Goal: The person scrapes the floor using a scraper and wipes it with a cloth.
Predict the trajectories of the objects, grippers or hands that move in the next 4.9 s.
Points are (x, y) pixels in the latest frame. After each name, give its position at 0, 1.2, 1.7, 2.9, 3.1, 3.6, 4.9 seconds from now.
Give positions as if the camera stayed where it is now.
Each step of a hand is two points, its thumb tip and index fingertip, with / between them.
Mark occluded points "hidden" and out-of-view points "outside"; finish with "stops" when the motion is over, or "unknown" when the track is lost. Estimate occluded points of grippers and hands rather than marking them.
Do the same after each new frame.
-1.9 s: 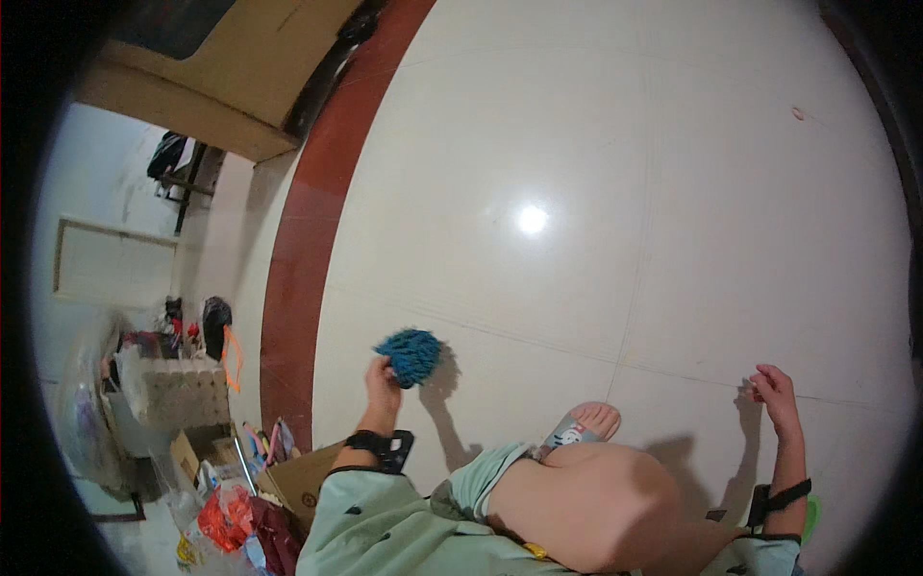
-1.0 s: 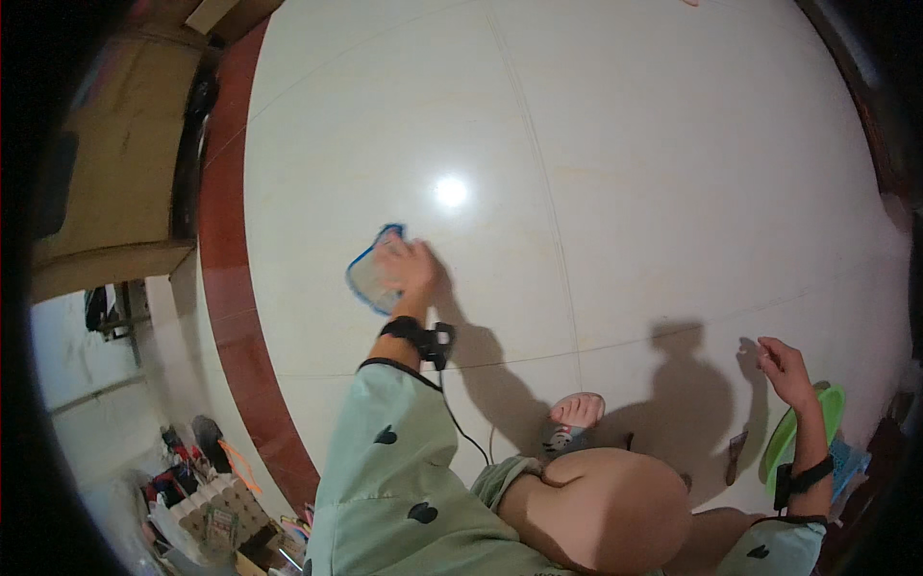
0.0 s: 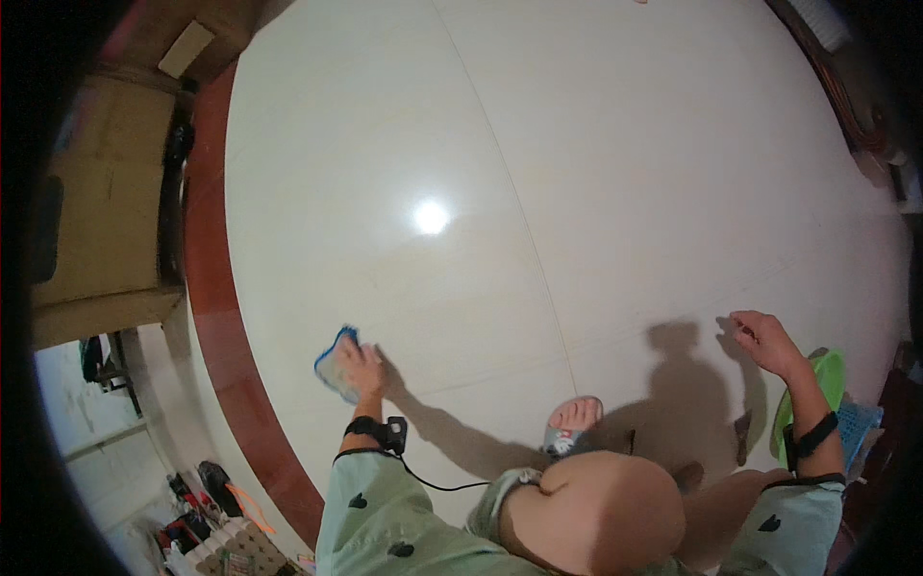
blue-edged cleaning cloth: (340, 364) (355, 206) (314, 346) (401, 349) (598, 296) (504, 267) (624, 218)
left hand: (360, 348)/(338, 337) (390, 215)/(381, 194) (338, 319)/(321, 311) (458, 352)/(427, 329) (632, 350)/(629, 313) (529, 316)/(536, 288) (395, 339)/(390, 330)
right hand: (736, 330)/(732, 312) (737, 314)/(733, 296) (738, 283)/(731, 265) (744, 291)/(740, 274) (774, 314)/(772, 296) (769, 386)/(772, 372) (598, 247)/(595, 207)

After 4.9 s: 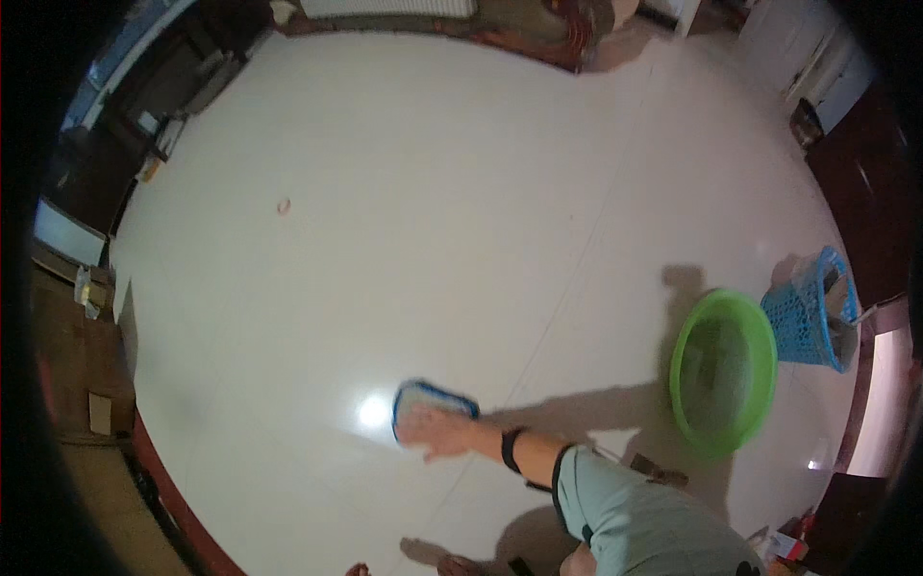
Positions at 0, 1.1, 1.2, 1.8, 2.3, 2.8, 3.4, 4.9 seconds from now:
blue-edged cleaning cloth: (430, 412) (389, 415) (395, 336) (681, 271) (396, 300) (563, 168) (489, 189) (422, 355)
left hand: (358, 574)/(354, 568) outside outside outside (478, 455)/(446, 400) (483, 463)/(446, 411) unknown
right hand: (424, 451)/(401, 425) (393, 455)/(371, 430) (368, 386)/(356, 360) (640, 251)/(658, 237) (375, 341)/(363, 313) (529, 169)/(540, 156) (460, 216)/(463, 186) (408, 396)/(394, 360)

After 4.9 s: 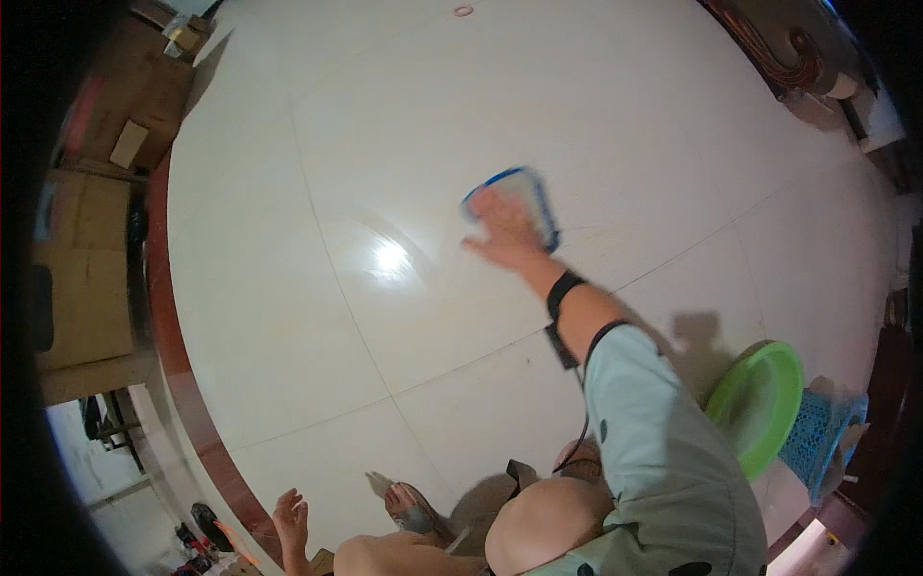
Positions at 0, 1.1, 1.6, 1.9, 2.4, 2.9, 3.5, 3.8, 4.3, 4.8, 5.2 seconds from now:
blue-edged cleaning cloth: (515, 210) (514, 394) (519, 440) (520, 432) (361, 439) (351, 475) (281, 448) (281, 500) (241, 391) (247, 385) (249, 458)
left hand: (302, 499)/(295, 487) (334, 454)/(333, 441) (397, 440)/(402, 430) (501, 446)/(520, 433) (377, 459)/(359, 438) (358, 480)/(350, 459) (293, 451)/(276, 440) (278, 490)/(274, 499) (250, 391)/(233, 383) (258, 390)/(242, 375) (251, 452)/(242, 456)
right hand: (474, 241)/(483, 198) (505, 437)/(487, 407) (497, 478)/(489, 452) (494, 489)/(502, 480) (515, 475)/(508, 463) (495, 466)/(492, 458) (398, 425)/(394, 420) (364, 430)/(361, 424) (432, 445)/(424, 426) (413, 451)/(401, 430) (402, 455)/(392, 437)

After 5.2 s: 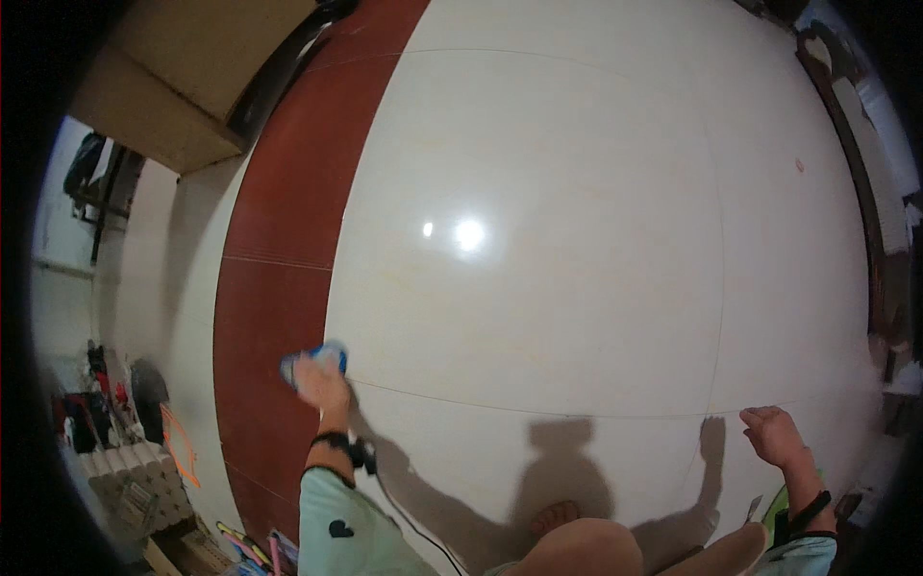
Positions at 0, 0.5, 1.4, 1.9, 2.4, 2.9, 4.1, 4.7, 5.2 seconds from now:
blue-edged cleaning cloth: (314, 366) (348, 266) (576, 334) (338, 346) (573, 344) (579, 376) (697, 443) (715, 374) (634, 455)
left hand: (327, 359)/(301, 356) (352, 259)/(320, 258) (578, 363)/(597, 331) (363, 335)/(326, 325) (574, 373)/(597, 335) (582, 407)/(595, 370) (683, 462)/(710, 436) (696, 394)/(729, 367) (617, 481)/(648, 445)
right hand: (747, 430)/(745, 415) (748, 463)/(751, 450) (770, 483)/(770, 470) (759, 487)/(762, 472) (761, 489)/(765, 474) (774, 484)/(776, 471) (772, 527)/(775, 514) (753, 526)/(758, 516) (743, 531)/(748, 522)

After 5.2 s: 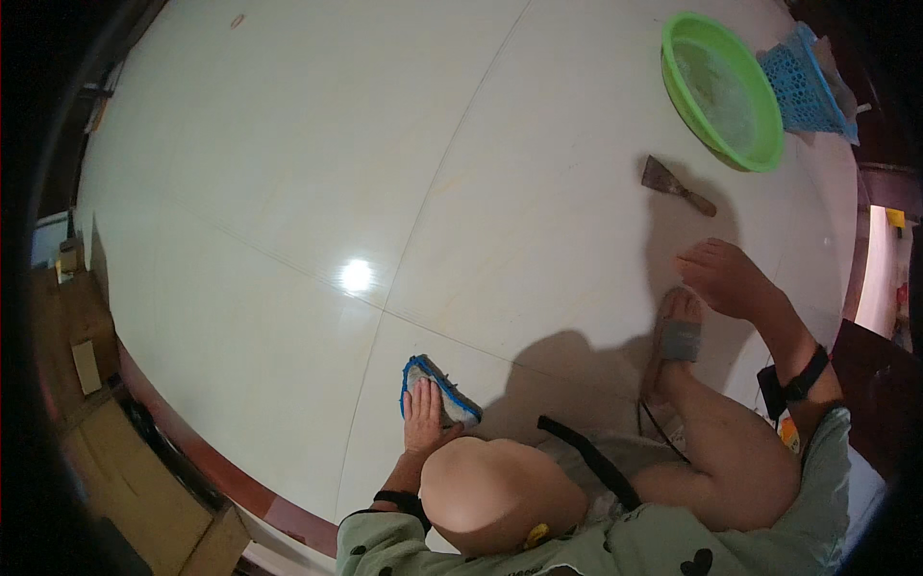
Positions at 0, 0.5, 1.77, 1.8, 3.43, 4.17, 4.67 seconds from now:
blue-edged cleaning cloth: (436, 396) (487, 230) (525, 199) (533, 197) (584, 247) (485, 137) (669, 114)
metal scraper with wooden handle: (676, 187) (654, 193) (644, 251) (640, 252) (686, 305) (720, 268) (750, 231)
left hand: (461, 420)/(432, 376) (505, 276)/(482, 216) (526, 233)/(521, 178) (533, 231)/(531, 177) (590, 274)/(616, 241) (492, 137)/(495, 121) (643, 112)/(647, 74)
right hand: (696, 276)/(684, 260) (685, 226)/(685, 210) (674, 272)/(672, 254) (669, 275)/(667, 256) (703, 323)/(706, 317) (739, 285)/(740, 274) (770, 252)/(768, 243)

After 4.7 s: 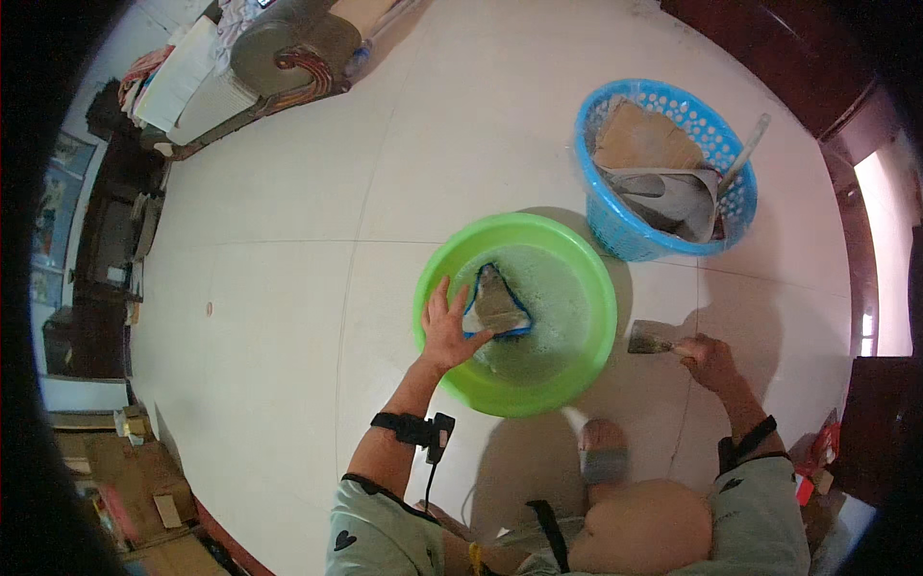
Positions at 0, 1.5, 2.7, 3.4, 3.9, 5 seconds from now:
blue-edged cleaning cloth: (495, 305) (533, 301) (484, 306) (520, 285) (493, 325) (521, 311)
left hand: (468, 319)/(457, 285) (502, 308)/(500, 300) (494, 304)/(511, 300) (474, 300)/(475, 299) (492, 302)/(506, 304) (501, 307)/(519, 309)
right hand: (690, 355)/(688, 345) (559, 325)/(536, 309) (479, 317)/(492, 308) (540, 292)/(551, 282) (482, 339)/(494, 335) (539, 304)/(546, 307)

